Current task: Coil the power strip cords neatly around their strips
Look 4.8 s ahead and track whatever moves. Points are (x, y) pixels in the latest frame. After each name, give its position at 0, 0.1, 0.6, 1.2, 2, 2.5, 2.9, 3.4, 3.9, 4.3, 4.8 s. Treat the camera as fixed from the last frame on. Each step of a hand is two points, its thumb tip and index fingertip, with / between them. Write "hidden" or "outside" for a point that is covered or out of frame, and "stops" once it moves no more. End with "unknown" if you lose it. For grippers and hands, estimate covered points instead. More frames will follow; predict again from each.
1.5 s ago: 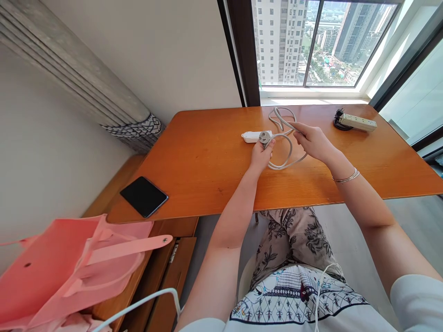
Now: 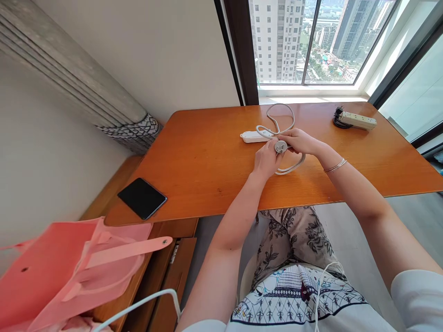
white power strip with grey-white cord: (258, 136) (258, 137) (258, 137) (255, 137) (260, 134) (262, 134) (265, 134) (265, 133) (265, 133) (266, 133) (298, 135)
left hand: (282, 150)/(282, 147) (282, 150)/(281, 144) (279, 148)/(280, 146) (275, 135)/(272, 150) (211, 136)/(231, 143) (222, 126)/(237, 141) (259, 125)/(260, 144) (277, 134)/(271, 148) (274, 148)/(273, 149) (274, 148)/(271, 150) (274, 154)/(267, 155)
right hand: (275, 138)/(279, 148) (276, 140)/(281, 149) (276, 129)/(283, 150) (287, 142)/(282, 143) (290, 144)/(289, 144) (296, 137)/(297, 135) (303, 138)/(296, 131) (288, 144)/(288, 129) (284, 147)/(279, 143) (297, 138)/(295, 127) (334, 125)/(353, 101)

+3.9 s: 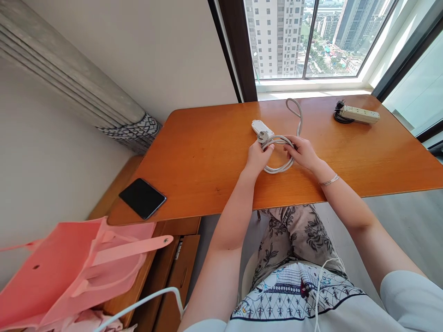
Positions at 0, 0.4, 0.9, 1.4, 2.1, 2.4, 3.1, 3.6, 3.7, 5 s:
white power strip with grey-white cord: (262, 130) (264, 131) (296, 132) (343, 144) (438, 153) (421, 158) (415, 154) (413, 154) (414, 154) (409, 150)
left hand: (273, 146)/(271, 146) (273, 146)/(270, 148) (273, 152)/(265, 153) (268, 153)/(263, 153) (259, 148)/(259, 151) (260, 148)/(259, 151) (260, 147)/(258, 151) (266, 151)/(259, 154) (268, 153)/(260, 156) unknown
right hand: (282, 145)/(277, 140) (295, 135)/(294, 124) (333, 121)/(354, 94) (390, 108)/(379, 96) (375, 132)/(374, 132) (348, 144)/(349, 138) (300, 171)/(296, 160) (290, 164)/(281, 150) (289, 164)/(280, 147) (268, 164)/(251, 164)

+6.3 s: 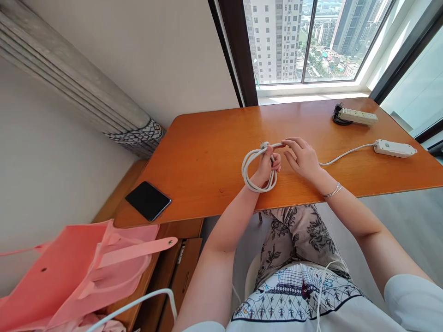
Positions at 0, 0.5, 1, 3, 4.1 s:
white power strip with grey-white cord: (395, 148) (373, 152) (371, 151) (275, 153) (274, 156)
left hand: (270, 140)/(286, 151) (229, 136)/(258, 143) (229, 136)/(254, 148) (277, 149)/(269, 154) (237, 138)/(263, 142)
right hand: (285, 152)/(280, 143) (278, 171)/(271, 156) (278, 179)/(271, 161) (261, 147)/(253, 138) (266, 160)/(268, 133)

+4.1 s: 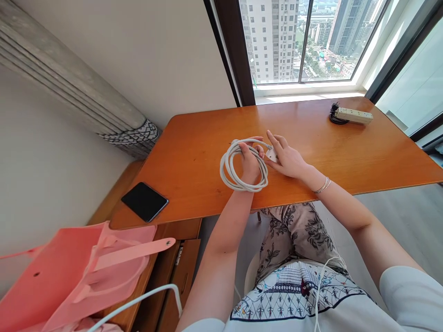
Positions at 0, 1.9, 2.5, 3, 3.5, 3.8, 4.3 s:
white power strip with grey-white cord: (272, 155) (272, 160) (269, 164) (280, 167) (284, 169) stops
left hand: (235, 138)/(260, 141) (250, 135)/(244, 145) (262, 147)/(258, 152) (275, 154)/(272, 157) unknown
right hand: (264, 160)/(265, 132) (251, 167)/(249, 158) (271, 161)/(272, 148) (289, 164)/(285, 160) (295, 167)/(291, 151) (296, 165)/(292, 148) (291, 181)/(286, 161)

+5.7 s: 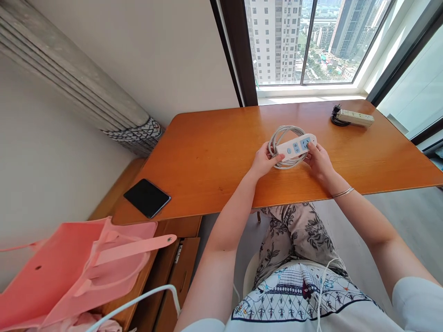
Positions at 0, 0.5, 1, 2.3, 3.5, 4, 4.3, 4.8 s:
white power strip with grey-white cord: (296, 147) (292, 142) (286, 141) (304, 143) hidden (365, 141) stops
left hand: (286, 156)/(277, 148) (288, 153)/(277, 148) (281, 147)/(274, 148) (282, 146)/(287, 149) (290, 156)/(288, 156) (291, 159)/(289, 159) stops
right hand: (307, 143)/(305, 143) (298, 138)/(298, 142) (292, 137)/(291, 141) (306, 148)/(306, 143) unknown

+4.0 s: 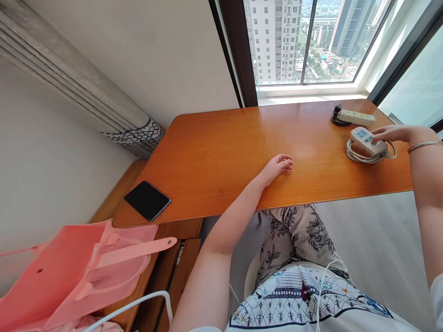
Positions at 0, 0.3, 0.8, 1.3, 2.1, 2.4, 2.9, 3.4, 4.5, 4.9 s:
left hand: (292, 160)/(290, 160) (294, 162)/(291, 161) (294, 163)/(291, 161) (295, 163)/(291, 162) (292, 162)/(290, 162) (283, 157)/(284, 156) (283, 164)/(285, 159) stops
right hand: (364, 132)/(363, 126) (366, 142)/(364, 141) (359, 142)/(362, 131) (357, 144)/(361, 138) (347, 134)/(345, 126) (300, 157)/(295, 156) (286, 161)/(283, 162) stops

